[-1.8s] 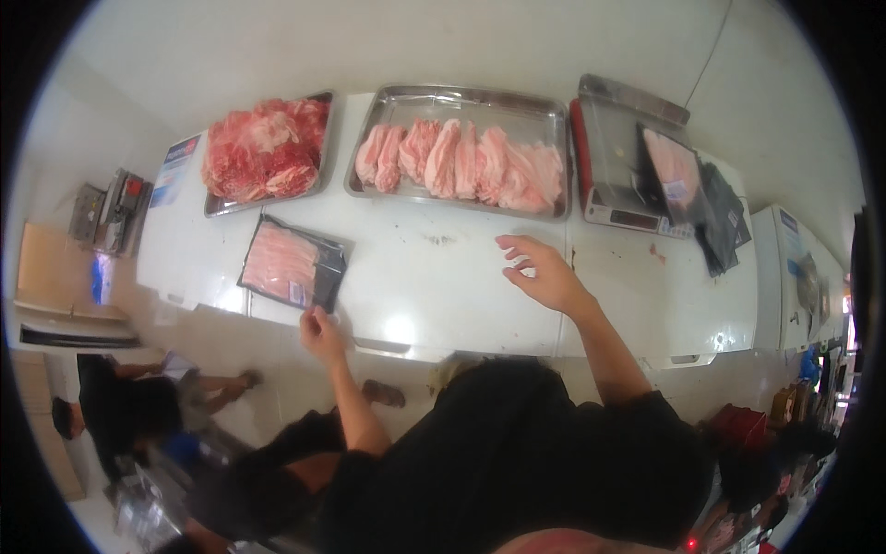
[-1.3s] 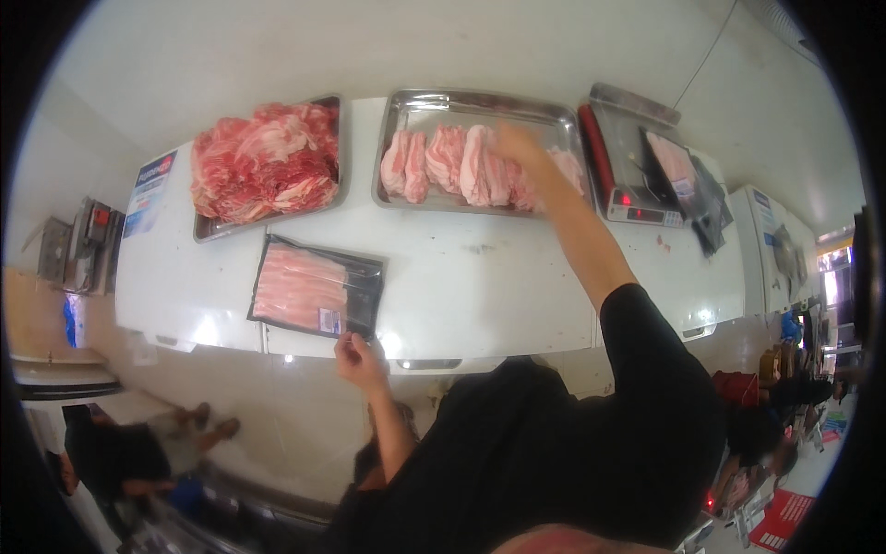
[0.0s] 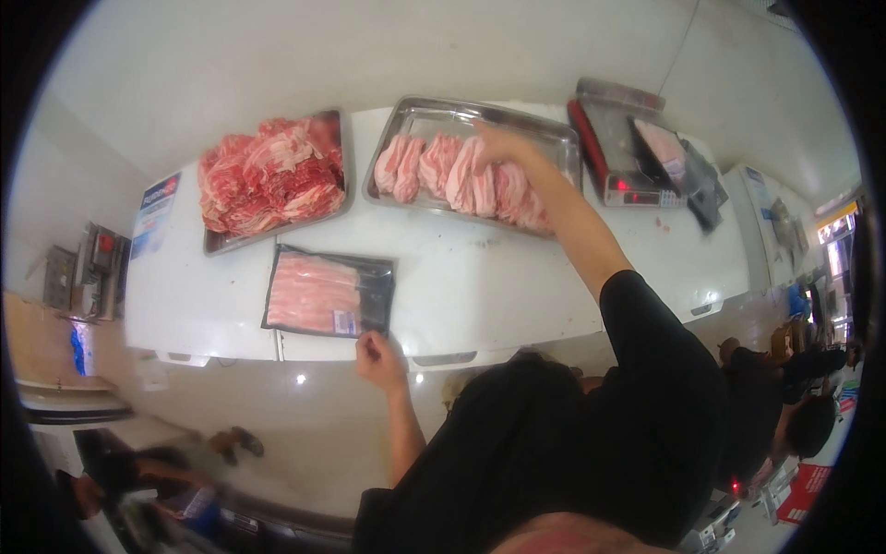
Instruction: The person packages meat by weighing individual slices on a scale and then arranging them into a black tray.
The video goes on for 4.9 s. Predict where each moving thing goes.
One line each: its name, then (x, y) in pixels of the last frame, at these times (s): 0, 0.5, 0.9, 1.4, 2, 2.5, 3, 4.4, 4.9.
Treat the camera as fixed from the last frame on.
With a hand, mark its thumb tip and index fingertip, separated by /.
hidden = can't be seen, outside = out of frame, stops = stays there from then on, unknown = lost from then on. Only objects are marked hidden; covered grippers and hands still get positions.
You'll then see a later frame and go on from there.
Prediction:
bunch of pork belly slices: (507, 184) (501, 185) (607, 132) (617, 126) (630, 140) stops
thin pork belly slice: hidden hidden hidden hidden hidden hidden (412, 165) (655, 97) (629, 138)
right hand: (479, 172)/(476, 123) (472, 184)/(486, 143) (612, 117)/(604, 109) (603, 132)/(614, 108) (410, 179)/(390, 172) (411, 178)/(388, 177) (421, 177)/(408, 173) (641, 96)/(651, 93) (509, 142)/(506, 131)

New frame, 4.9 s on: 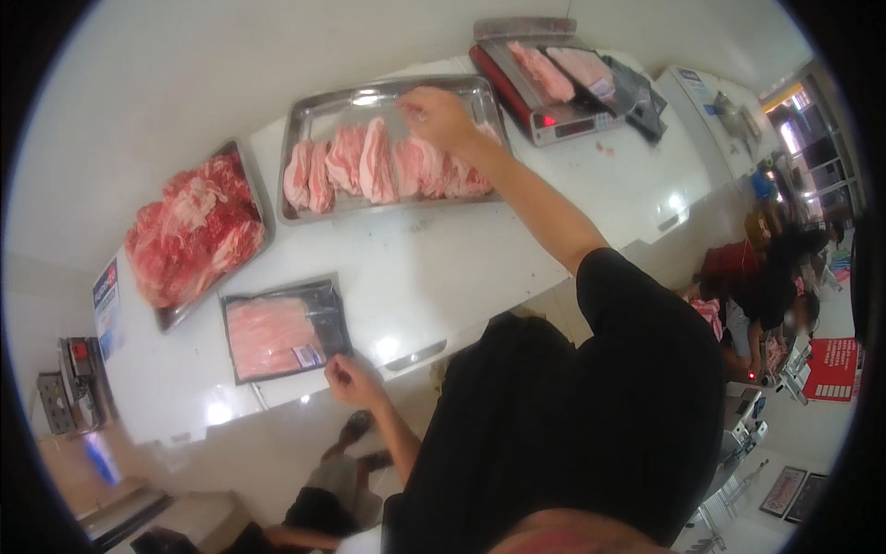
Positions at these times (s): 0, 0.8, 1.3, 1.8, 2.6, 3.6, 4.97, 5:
black vacuum bag of pork slices: (584, 72) (584, 72) (584, 72) (584, 72) (584, 72) (595, 73) (646, 110) (655, 131)
thin pork belly slice: hidden hidden (312, 173) (315, 176) (335, 114) (545, 70) stops
left hand: (338, 357)/(340, 357) (344, 352)/(346, 351) (347, 352)/(347, 351) (348, 353)/(348, 351) (345, 353)/(346, 352) (333, 358)/(336, 358) (576, 175)/(609, 203) (591, 175)/(627, 199)
right hand: (409, 115)/(403, 105) (367, 175)/(354, 172) (329, 202)/(333, 189) (324, 203)/(325, 193) (342, 94)/(337, 100) (605, 104)/(604, 82) (663, 103)/(664, 119) (671, 118)/(672, 134)

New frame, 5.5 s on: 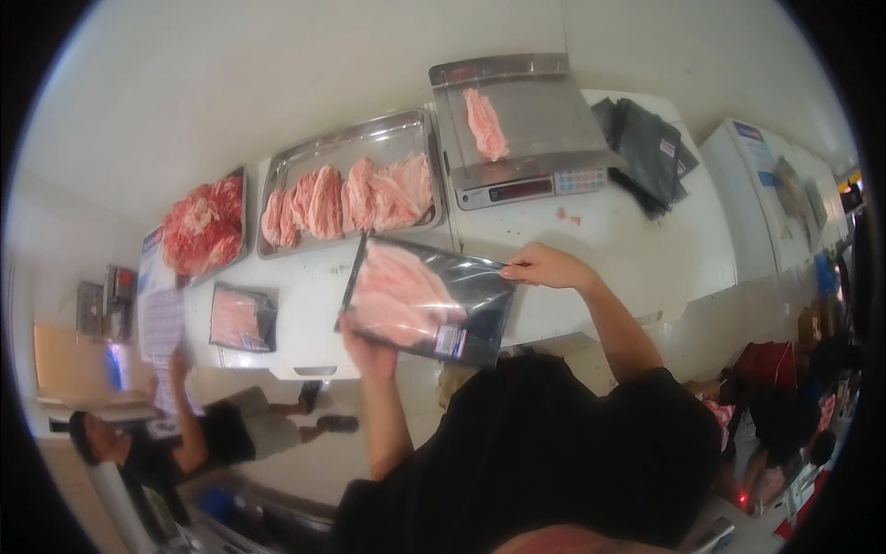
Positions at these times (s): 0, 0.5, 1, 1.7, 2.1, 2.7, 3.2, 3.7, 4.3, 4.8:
thin pork belly slice: (483, 120) (467, 102) (419, 174) (453, 275) (516, 271) (510, 286) (490, 303) (490, 310) (485, 305) (500, 294)
left hand: (339, 315)/(358, 295) (343, 319)/(331, 311) (366, 316)/(366, 305) (430, 261)/(435, 250) (506, 272)/(505, 260) (506, 291)/(504, 275) (491, 305)/(468, 285) (488, 313)/(468, 285) (445, 292)/(448, 288) (462, 297)/(455, 293)
right hand: (509, 280)/(524, 284) (471, 111)/(473, 106) (414, 179)/(416, 181) (504, 275)/(490, 247) (512, 270)/(508, 253) (518, 282)/(514, 257) (494, 293)/(487, 285) (487, 289)/(482, 285) (501, 282)/(465, 275) (514, 288)/(485, 276)

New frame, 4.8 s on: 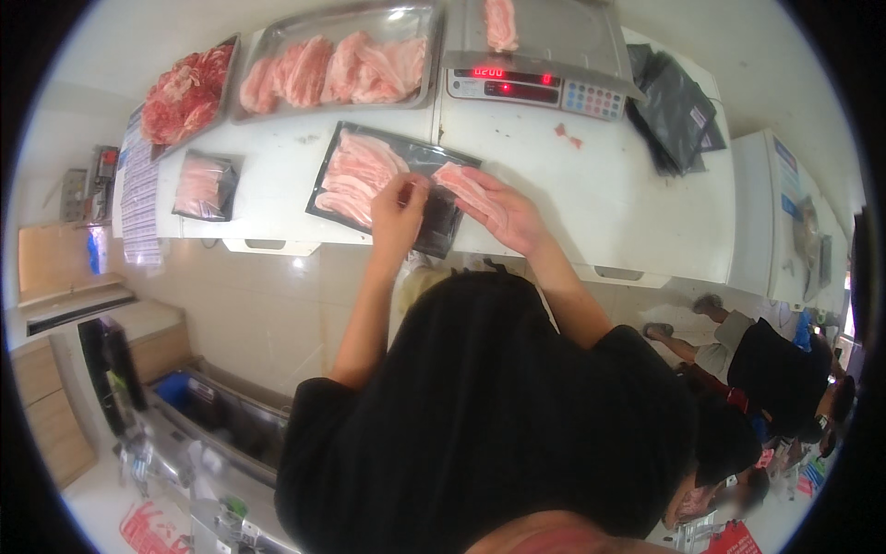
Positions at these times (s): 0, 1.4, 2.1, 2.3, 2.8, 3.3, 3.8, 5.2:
black vacuum bag of pork slices: (382, 183) (355, 198) (370, 185) stops
thin pork belly slice: hidden hidden hidden hidden (496, 11) (496, 11) (506, 5) (439, 164)
thin pork belly slice: (471, 193) (386, 184) (371, 176) (371, 183) hidden hidden hidden hidden
left hand: (430, 187)/(424, 181) (447, 205)/(438, 208) (383, 209)/(380, 209) (326, 194)/(320, 196) (335, 198)/(327, 195) (329, 198)/(325, 201) (325, 195)/(322, 196) (455, 182)/(425, 137)
right hand: (489, 191)/(462, 171) (382, 194)/(370, 192) (376, 199)/(369, 194) (377, 214)/(374, 207) (530, 129)/(534, 129) (518, 9)/(535, 12) (512, 3)/(527, 5) (464, 139)/(457, 130)

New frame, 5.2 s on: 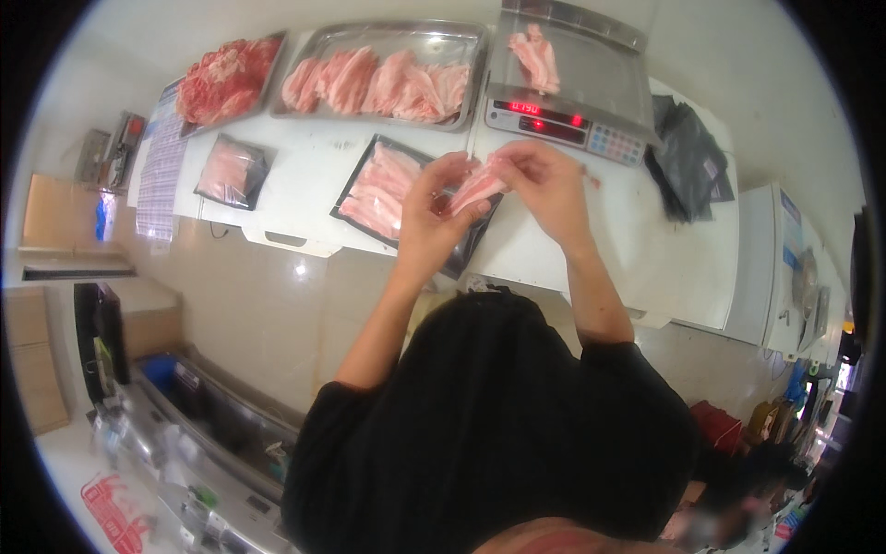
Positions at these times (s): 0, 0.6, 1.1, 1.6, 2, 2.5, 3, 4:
thin pork belly slice: (479, 184) (467, 187) (488, 174) (504, 179) (481, 192) (535, 237) (413, 209) (393, 200)
left hand: (487, 204)/(465, 159) (463, 206)/(457, 180) (493, 192)/(487, 171) (502, 174)/(499, 155) (455, 165)/(453, 163) (477, 217)/(466, 218) (477, 228)/(475, 228) (364, 196)/(362, 190)
right hand: (501, 165)/(495, 156) (496, 188)/(485, 165) (503, 177)/(501, 161) (519, 146)/(494, 128) (497, 184)/(471, 164) (547, 248)/(531, 227) (438, 222)/(426, 212) (407, 207)/(402, 199)

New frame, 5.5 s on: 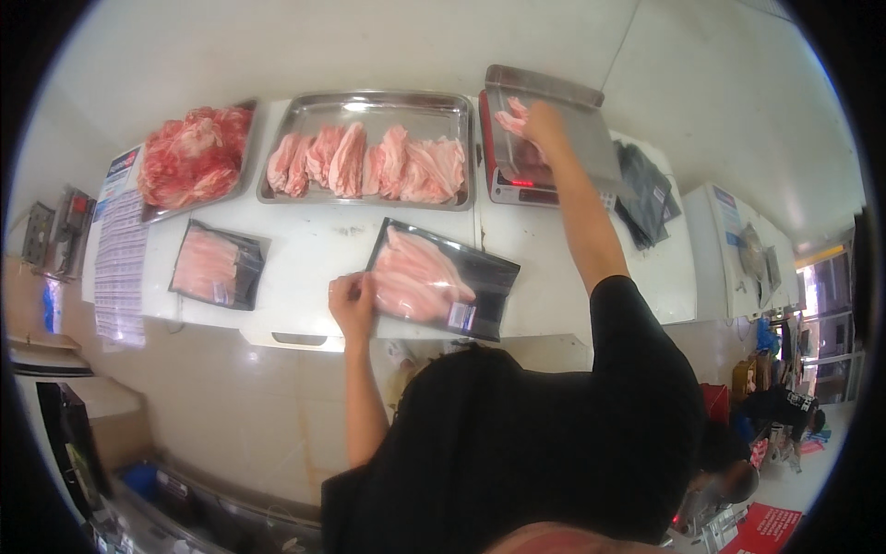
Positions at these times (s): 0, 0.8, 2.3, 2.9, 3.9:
thin pork belly slice: (518, 126) (575, 156) (639, 139) (538, 253) (531, 262)
narrow pork belly strip: hidden (571, 155) (608, 168) stops
left hand: (369, 278)/(365, 276) (361, 274)/(359, 274) (364, 247)/(360, 245) (532, 259)/(527, 249) (533, 270)/(523, 245)
right hand: (504, 117)/(517, 107) (579, 158)/(584, 153) (630, 147)/(637, 145) (554, 253)/(554, 234) (547, 253)/(542, 247)

